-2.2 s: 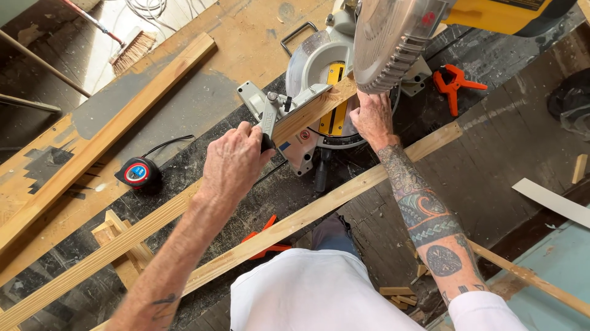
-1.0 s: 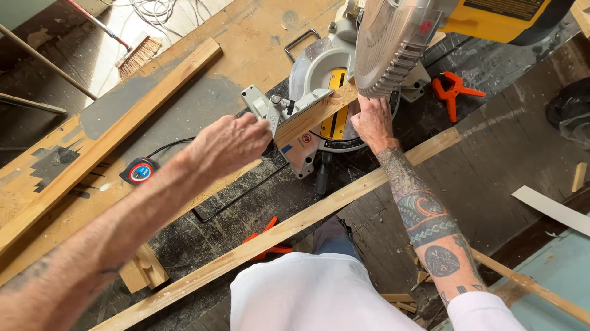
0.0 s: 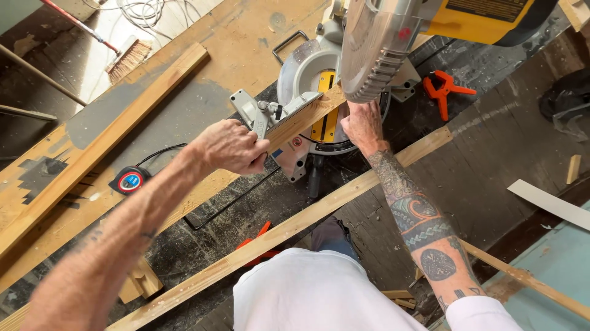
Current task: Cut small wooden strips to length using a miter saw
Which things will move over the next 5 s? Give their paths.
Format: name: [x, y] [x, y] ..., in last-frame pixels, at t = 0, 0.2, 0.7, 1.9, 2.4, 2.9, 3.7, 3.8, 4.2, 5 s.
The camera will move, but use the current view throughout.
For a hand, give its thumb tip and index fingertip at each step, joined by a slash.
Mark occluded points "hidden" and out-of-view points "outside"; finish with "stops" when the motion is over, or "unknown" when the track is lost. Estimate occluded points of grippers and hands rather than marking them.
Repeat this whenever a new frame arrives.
long pine strip: [189, 200] [183, 205] [159, 225] [185, 200] [154, 223] [140, 230] [145, 238] stops
yellow and silver miter saw: [387, 44] [387, 44] [387, 44] [387, 44] [387, 44] [379, 43] [327, 83] [329, 82] [327, 82] [333, 73]
gray hold-down clamp with black knob: [261, 126] [261, 124] [254, 135] stops
left hand: [261, 157]/[251, 155] [264, 161]/[260, 148] [311, 160]/[309, 131] [302, 127]/[294, 109] [294, 106]/[292, 109] [291, 113]/[288, 111] [304, 112]/[305, 111] [307, 110]/[306, 110] [305, 110]/[304, 110] [305, 113]/[301, 111]
right hand: [350, 117]/[346, 93] [351, 118]/[347, 96] [355, 118]/[350, 93] [348, 196]/[336, 188] unknown

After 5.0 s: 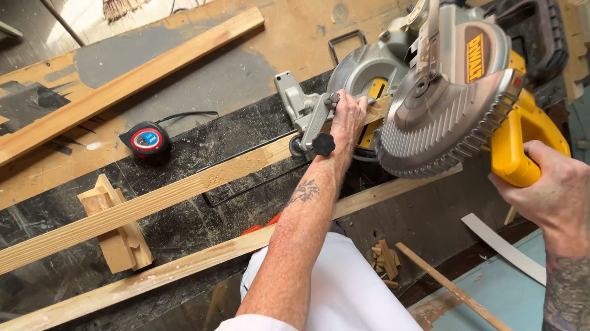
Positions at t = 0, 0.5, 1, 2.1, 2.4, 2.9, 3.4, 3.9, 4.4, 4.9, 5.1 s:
yellow and silver miter saw: [452, 87] [445, 91] [445, 92] [439, 98] [439, 98] [440, 103] [445, 104] [436, 102] [433, 105] stops
right hand: [492, 170]/[516, 160] [480, 175]/[509, 175] [485, 173]/[511, 164] [470, 176]/[501, 183] [465, 176]/[495, 185] [464, 174]/[490, 185] [464, 175]/[484, 178] [460, 175]/[484, 189] [455, 177]/[480, 192] [449, 179]/[472, 192] [445, 180]/[468, 193]

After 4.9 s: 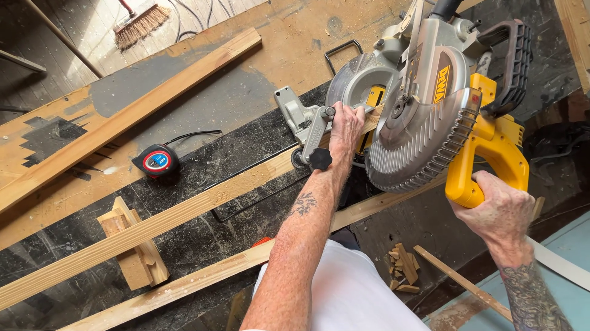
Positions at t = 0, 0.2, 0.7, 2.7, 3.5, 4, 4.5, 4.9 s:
long pine strip: [166, 221] [165, 221] [161, 222] [228, 203] [254, 210] [284, 201] [261, 201] [236, 204]
yellow and silver miter saw: [426, 112] [426, 111] [412, 116] [461, 70] stops
small angled wood offcut: hidden hidden hidden outside [422, 125] [501, 113] [497, 104] [497, 104]
left hand: [350, 118]/[351, 117] [351, 119]/[351, 117] [352, 118]/[350, 118] [349, 142]/[344, 117] [380, 137]/[364, 113] [404, 135]/[387, 101] [379, 129]/[372, 106] [354, 132]/[352, 117]
right hand: [451, 183]/[476, 196] [448, 185]/[472, 196] [419, 191]/[438, 200] outside [425, 135]/[432, 118] [521, 114]/[517, 119] [425, 126]/[419, 111] [376, 121]/[376, 116]

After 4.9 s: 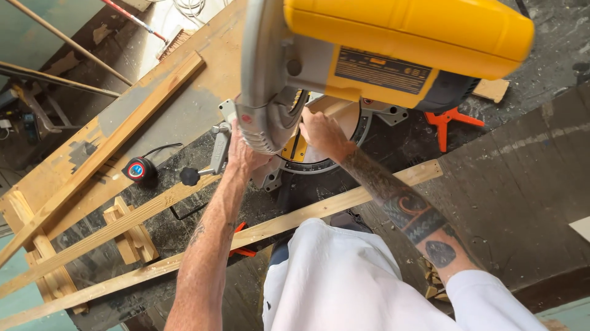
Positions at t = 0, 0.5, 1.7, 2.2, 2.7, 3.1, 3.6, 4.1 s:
long pine strip: [143, 212] [143, 215] [79, 244] [63, 253] [68, 253] [88, 245] stops
gray hold-down clamp with black knob: [216, 156] [216, 156] [216, 156] [206, 151] [202, 152] [201, 154] [201, 158] [200, 159]
left hand: [265, 143]/[266, 128] [269, 143]/[269, 129] [233, 199]/[224, 194] [198, 187]/[188, 163] [200, 183]/[182, 174] [195, 168]/[174, 179] [193, 160]/[176, 182] [192, 159]/[177, 170]
right hand: [299, 128]/[302, 123] [302, 126]/[305, 111] [280, 159]/[272, 136] [216, 151]/[238, 162] [204, 151]/[235, 156] [217, 147]/[241, 151] [210, 149]/[237, 153] [217, 148]/[241, 150]

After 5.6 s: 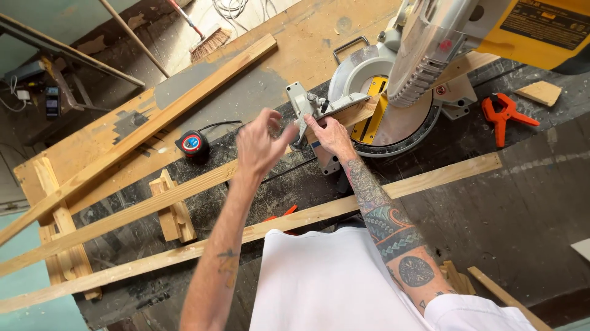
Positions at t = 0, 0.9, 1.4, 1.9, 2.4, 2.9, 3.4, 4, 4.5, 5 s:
long pine strip: [184, 190] [184, 191] [183, 190] [185, 188] [184, 189] [185, 189] [161, 204] [164, 198] [191, 192] [198, 206]
gray hold-down clamp with black knob: [302, 121] [300, 123] [295, 115] [286, 105] [283, 97] stops
left hand: [296, 125]/[280, 122] [308, 138]/[296, 122] [301, 128]/[295, 114] [290, 118]/[286, 99] [280, 111]/[267, 89] [206, 196]/[193, 197] [150, 208]/[155, 217] [149, 224]/[141, 202] [139, 231]/[139, 208] [147, 238]/[149, 215]
right hand: [306, 113]/[317, 126] [315, 117]/[321, 132] [314, 118]/[320, 137] [315, 119]/[321, 135] [316, 119]/[321, 135] [316, 141]/[319, 133] [320, 139]/[322, 130] [318, 141]/[322, 128] [307, 151]/[321, 135] [344, 159]/[340, 135]

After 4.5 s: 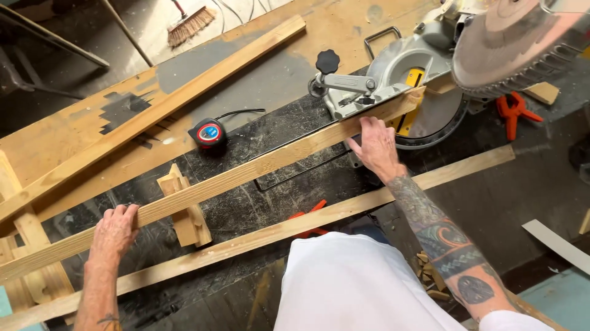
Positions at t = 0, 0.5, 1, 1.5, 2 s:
long pine strip: [212, 187] [229, 202] [303, 183] [406, 143] [468, 101]
left hand: [137, 235]/[135, 208] [156, 242]/[159, 215] [225, 225]/[225, 197] [350, 176]/[350, 146] [419, 131]/[422, 107]
right hand: [346, 140]/[361, 124] [386, 149]/[386, 124] [457, 134]/[481, 98] [495, 133]/[511, 101] [552, 81]/[557, 55]

